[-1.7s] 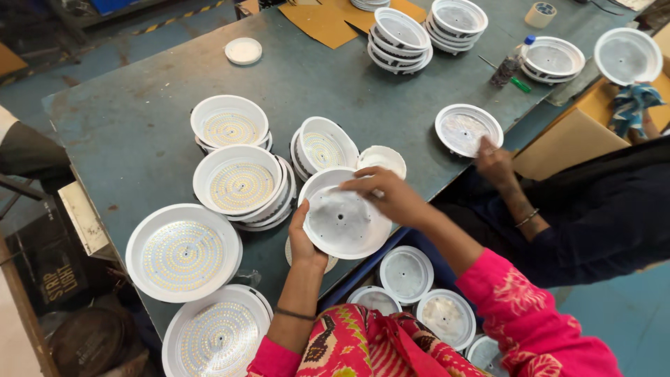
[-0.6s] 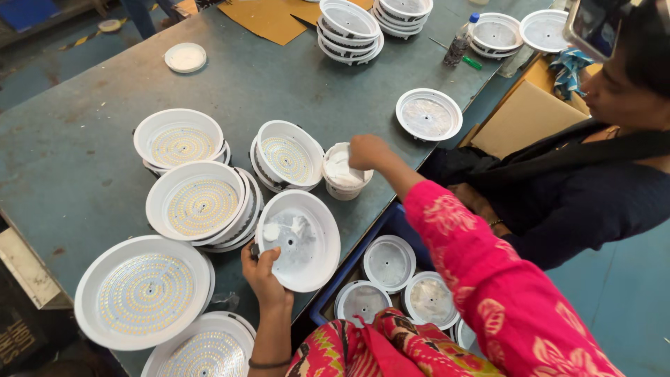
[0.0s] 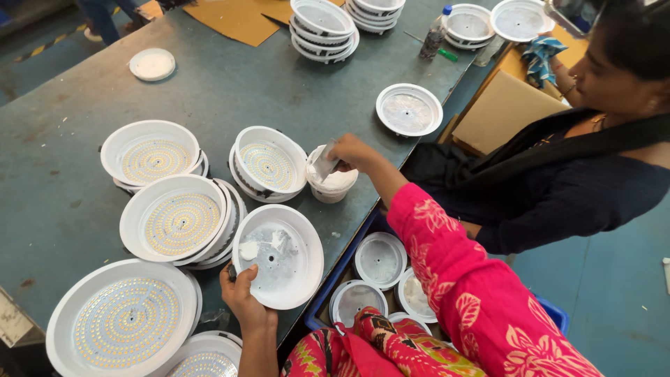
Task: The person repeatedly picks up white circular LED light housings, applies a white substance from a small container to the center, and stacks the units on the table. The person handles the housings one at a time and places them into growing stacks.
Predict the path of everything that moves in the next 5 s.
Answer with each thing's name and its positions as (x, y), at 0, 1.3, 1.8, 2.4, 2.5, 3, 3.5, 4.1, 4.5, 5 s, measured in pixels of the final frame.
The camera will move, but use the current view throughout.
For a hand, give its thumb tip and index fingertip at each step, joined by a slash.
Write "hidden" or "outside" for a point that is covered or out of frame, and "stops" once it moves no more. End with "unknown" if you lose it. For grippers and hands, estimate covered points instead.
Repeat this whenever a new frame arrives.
white round light housing: (277, 257) (287, 240) (296, 253) (304, 246) (303, 248) (320, 236) (325, 243) (327, 251) (325, 240) (328, 226)
metal putty scraper: (326, 162) (306, 250) (300, 226) (287, 264) (292, 260) (300, 239) (318, 227) (339, 214) (347, 222) (325, 269)
left hand: (254, 270)/(241, 254) (272, 266)/(248, 245) (281, 280)/(262, 258) (263, 276)/(262, 254) (259, 279)/(261, 256) (280, 261)/(279, 238) (267, 235)/(286, 223) (292, 224)/(297, 213) (287, 251)/(286, 217) (310, 270)/(282, 236)
right hand: (330, 157)/(329, 155) (317, 250)/(305, 238) (301, 230)/(298, 219) (296, 286)/(281, 278) (300, 283)/(285, 274) (304, 248)/(293, 230) (335, 294)/(312, 285) (358, 234)/(335, 229) (361, 244)/(343, 230) (329, 277)/(324, 251)

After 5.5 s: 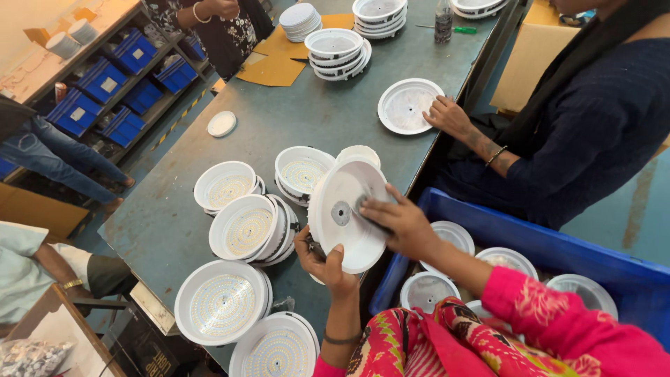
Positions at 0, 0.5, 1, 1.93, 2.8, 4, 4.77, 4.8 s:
white round light housing: (350, 214) (353, 217) (356, 216) (351, 236) (301, 160) stops
metal putty scraper: (366, 209) (359, 198) (352, 215) (365, 271) (445, 205) (411, 175) (378, 221) (377, 223)
round LED board: (322, 266) (322, 266) (322, 266) (322, 266) (322, 266) (324, 248) (320, 241) (321, 241)
left hand: (337, 249)/(315, 223) (345, 250)/(322, 229) (345, 249)/(326, 227) (337, 259)/(322, 245) (289, 128)/(284, 138) (376, 280)/(351, 238) (329, 268)/(325, 212) (329, 270)/(326, 210)
right hand: (382, 228)/(361, 208) (377, 217)/(353, 198) (368, 224)/(349, 208) (384, 271)/(355, 259) (446, 212)/(441, 200) (413, 183)/(409, 172) (386, 227)/(372, 214) (380, 230)/(364, 215)

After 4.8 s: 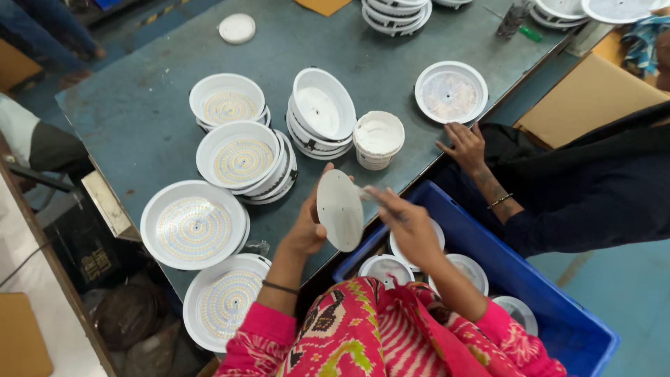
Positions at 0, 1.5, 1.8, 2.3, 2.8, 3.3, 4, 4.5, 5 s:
metal putty scraper: (381, 202) (365, 203) (364, 238) (368, 205) (366, 238) (373, 235) (369, 257) (415, 195) (417, 174)
round LED board: (340, 209) (365, 216) (364, 209) (365, 222) (356, 207) (359, 217) (374, 210) (340, 92) (323, 106)
left hand: (321, 233)/(331, 169) (341, 239)/(351, 163) (337, 226)/(350, 159) (320, 224)/(352, 165) (312, 223)/(329, 151) (316, 227)/(342, 156) (359, 244)/(321, 154) (326, 137)/(358, 98) (328, 147)/(320, 126)
right hand: (382, 210)/(372, 190) (368, 215)/(357, 193) (374, 247)/(350, 227) (381, 213)/(361, 199) (381, 256)/(360, 229) (382, 241)/(358, 225) (385, 279)/(367, 244) (411, 195)/(406, 180) (412, 174)/(411, 162)

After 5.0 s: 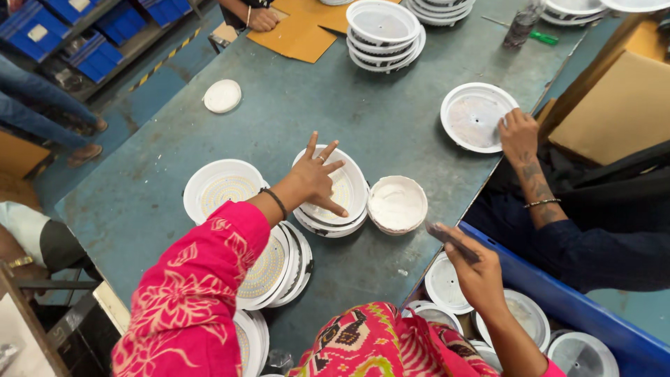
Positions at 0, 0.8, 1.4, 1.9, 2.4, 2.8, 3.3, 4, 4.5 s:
white round light housing: (331, 185) (331, 185) (331, 185) (331, 185) (331, 185) (331, 185) (331, 185) (349, 182) (214, 116)
metal putty scraper: (452, 242) (472, 209) (506, 236) (405, 102) (330, 46) (322, 45) (312, 85) stops
round LED board: (329, 193) (333, 183) (333, 183) (333, 183) (333, 183) (333, 183) (333, 183) (347, 188) (216, 128)
tub of white paste: (397, 205) (398, 207) (350, 105) (309, 83) stops
stack of white LED housings: (329, 212) (329, 212) (329, 212) (329, 212) (329, 212) (329, 212) (329, 212) (351, 201) (234, 148)
left hand: (342, 223)/(328, 194) (423, 246)/(384, 233) (397, 128)/(359, 142) (446, 217)/(442, 201) (439, 233)/(430, 221) (442, 235)/(433, 223) (441, 228)/(432, 219) (339, 167)/(338, 174) (198, 123)/(208, 128)
right hand: (447, 248)/(442, 231) (479, 214)/(475, 203) (509, 234)/(507, 224) (436, 100)/(434, 101) (347, 47)/(349, 47) (339, 50)/(342, 51) (451, 121)/(442, 116) (380, 183)/(361, 186) (248, 97)/(253, 110)

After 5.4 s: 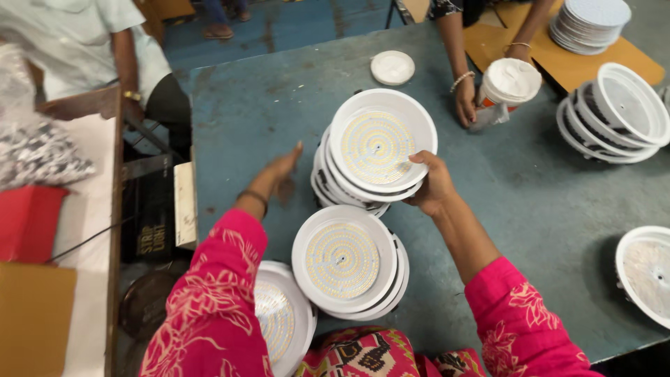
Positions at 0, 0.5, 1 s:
white round light housing: (382, 140) (393, 155) (447, 134)
round LED board: (378, 147) (387, 157) (437, 132)
stack of white LED housings: (374, 164) (383, 174) (431, 149)
stack of white LED housings: (345, 186) (361, 181) (407, 150)
left hand: (304, 141)/(298, 168) (319, 154)/(341, 166) (365, 114)/(388, 120)
right hand: (414, 158)/(398, 156) (428, 172)/(404, 161) (488, 154)/(465, 136)

